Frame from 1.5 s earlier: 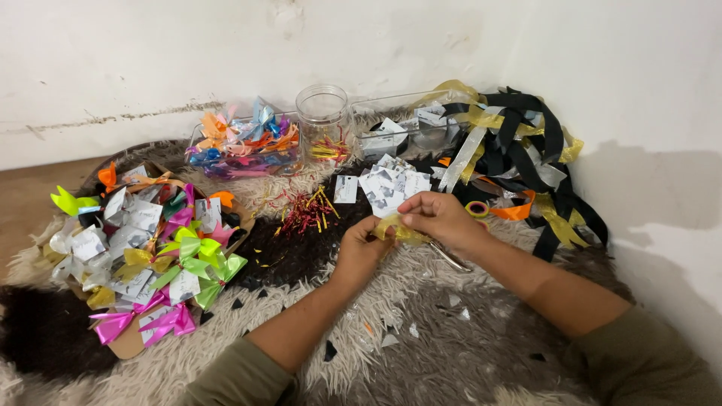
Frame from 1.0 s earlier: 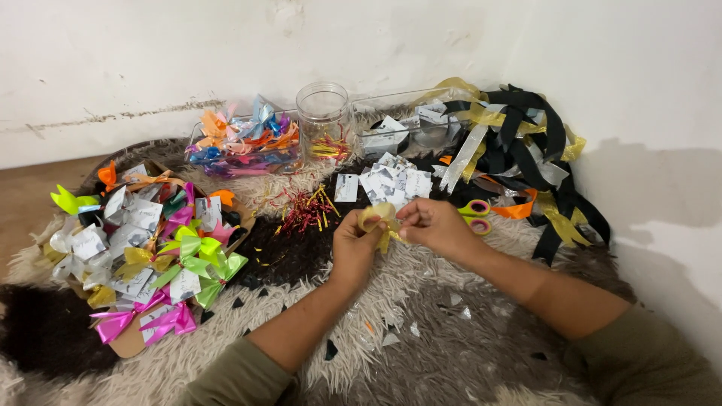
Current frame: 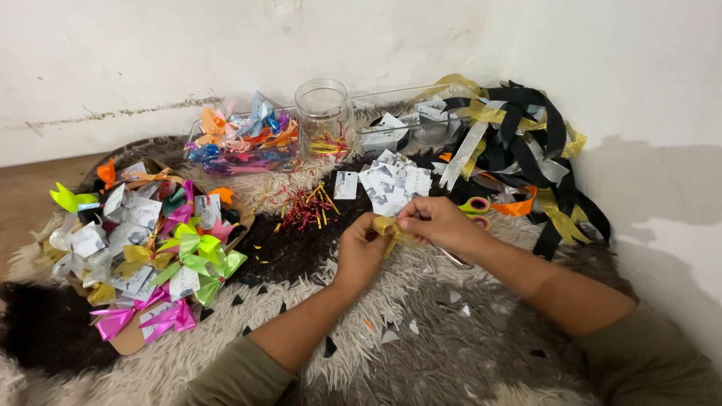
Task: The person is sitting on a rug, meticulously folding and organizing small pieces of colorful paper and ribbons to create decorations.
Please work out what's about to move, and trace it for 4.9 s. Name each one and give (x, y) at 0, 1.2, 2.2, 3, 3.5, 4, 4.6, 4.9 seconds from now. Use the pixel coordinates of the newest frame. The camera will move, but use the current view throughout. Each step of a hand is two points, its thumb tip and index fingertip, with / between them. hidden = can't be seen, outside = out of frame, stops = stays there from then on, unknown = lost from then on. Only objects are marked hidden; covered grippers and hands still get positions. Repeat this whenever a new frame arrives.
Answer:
sheer gold ribbon bow: (388, 229) (400, 248) (393, 223) (408, 233) (407, 230) (378, 203) (390, 211) (392, 216)
left hand: (396, 232)/(393, 228) (407, 244)/(399, 237) (384, 223)/(379, 223) (400, 236)/(396, 231) (393, 232)/(393, 230) (373, 208)/(368, 207) (380, 213)/(374, 213) (385, 217)/(375, 203)
right hand: (400, 225)/(399, 223) (412, 235)/(413, 236) (433, 235)/(428, 225) (282, 252)/(287, 252) (284, 261)/(290, 264) (354, 254)/(349, 251) (400, 214)/(395, 205) (382, 218)/(382, 205)

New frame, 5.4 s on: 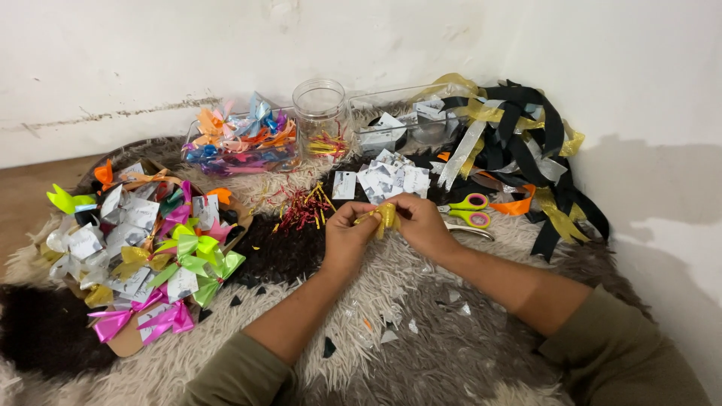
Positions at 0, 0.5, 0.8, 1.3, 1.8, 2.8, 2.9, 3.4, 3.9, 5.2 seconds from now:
sheer gold ribbon bow: (385, 215) (382, 210) (378, 206) (367, 222) (368, 217) (364, 219) (364, 219) (364, 217) (365, 219) (394, 221)
right hand: (387, 216)/(380, 208) (383, 227)/(390, 193) (386, 224)/(367, 207) (382, 217)/(381, 214) (381, 214)/(385, 187) (378, 222)/(383, 223) (379, 222)/(385, 223) (383, 220)/(381, 222) (381, 215)/(382, 218) (384, 211)/(384, 208)

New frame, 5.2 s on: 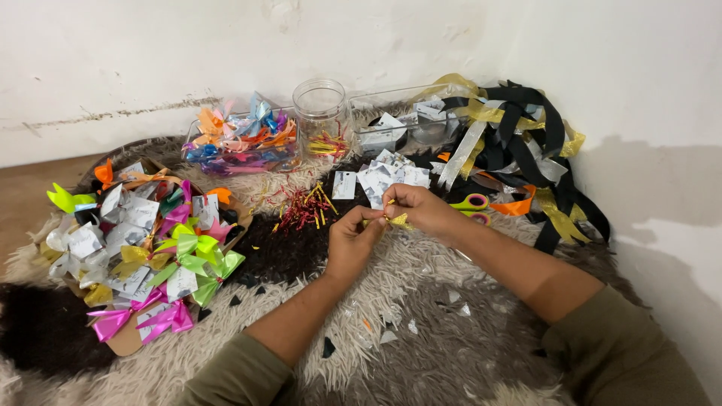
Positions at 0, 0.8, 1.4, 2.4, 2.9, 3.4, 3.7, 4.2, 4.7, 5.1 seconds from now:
sheer gold ribbon bow: (395, 221) (398, 221) (405, 224) (393, 222) (379, 201) (378, 209) (376, 206) (384, 207) stops
left hand: (385, 222)/(385, 216) (384, 224)/(385, 217) (383, 227)/(395, 227) (390, 225)/(383, 213) (373, 209)/(367, 203) (373, 209)/(370, 208) (370, 208)/(367, 209) (375, 211)/(373, 211) stops

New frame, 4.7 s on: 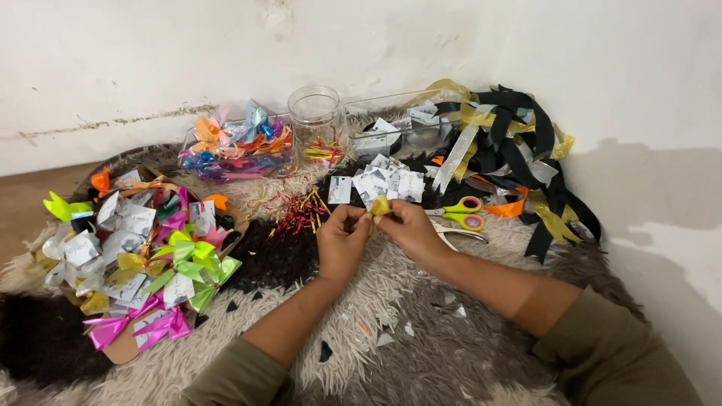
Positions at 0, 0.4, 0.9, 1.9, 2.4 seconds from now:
sheer gold ribbon bow: (379, 209) (381, 209) (374, 205) (380, 213) (375, 228)
right hand: (372, 220)/(371, 214) (375, 220)/(373, 213) (379, 205)/(386, 199) (386, 228)/(379, 202) (379, 217)/(377, 207)

